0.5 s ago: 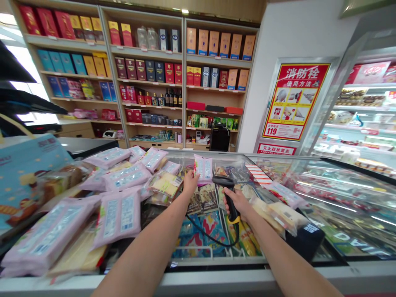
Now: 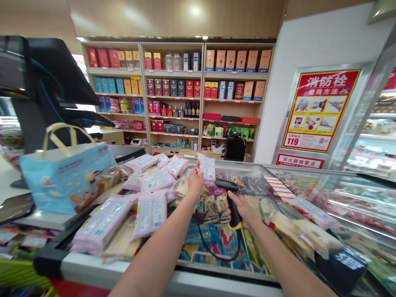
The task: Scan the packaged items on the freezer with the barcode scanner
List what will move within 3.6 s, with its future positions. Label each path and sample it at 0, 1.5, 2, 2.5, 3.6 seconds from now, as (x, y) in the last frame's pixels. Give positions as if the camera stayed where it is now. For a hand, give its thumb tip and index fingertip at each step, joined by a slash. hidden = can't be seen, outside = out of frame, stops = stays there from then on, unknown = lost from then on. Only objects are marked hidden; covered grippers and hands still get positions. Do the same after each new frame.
black and yellow barcode scanner: (231, 201) (278, 199) (268, 205) (265, 207) (197, 190)
pink snack packet with blue label: (207, 167) (164, 168) stops
clear packet of sliced bread: (290, 233) hidden (237, 182) (238, 183) (171, 166)
right hand: (224, 191)/(226, 199) (274, 187)/(269, 191) (262, 194)/(262, 201) (257, 196)/(258, 204) (192, 179)/(194, 186)

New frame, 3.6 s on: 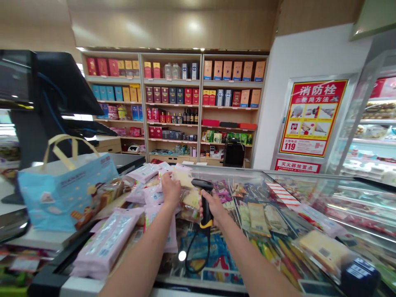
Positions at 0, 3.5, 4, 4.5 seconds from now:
black and yellow barcode scanner: (205, 200) hidden hidden (259, 196)
clear packet of sliced bread: (179, 176) hidden hidden (262, 210)

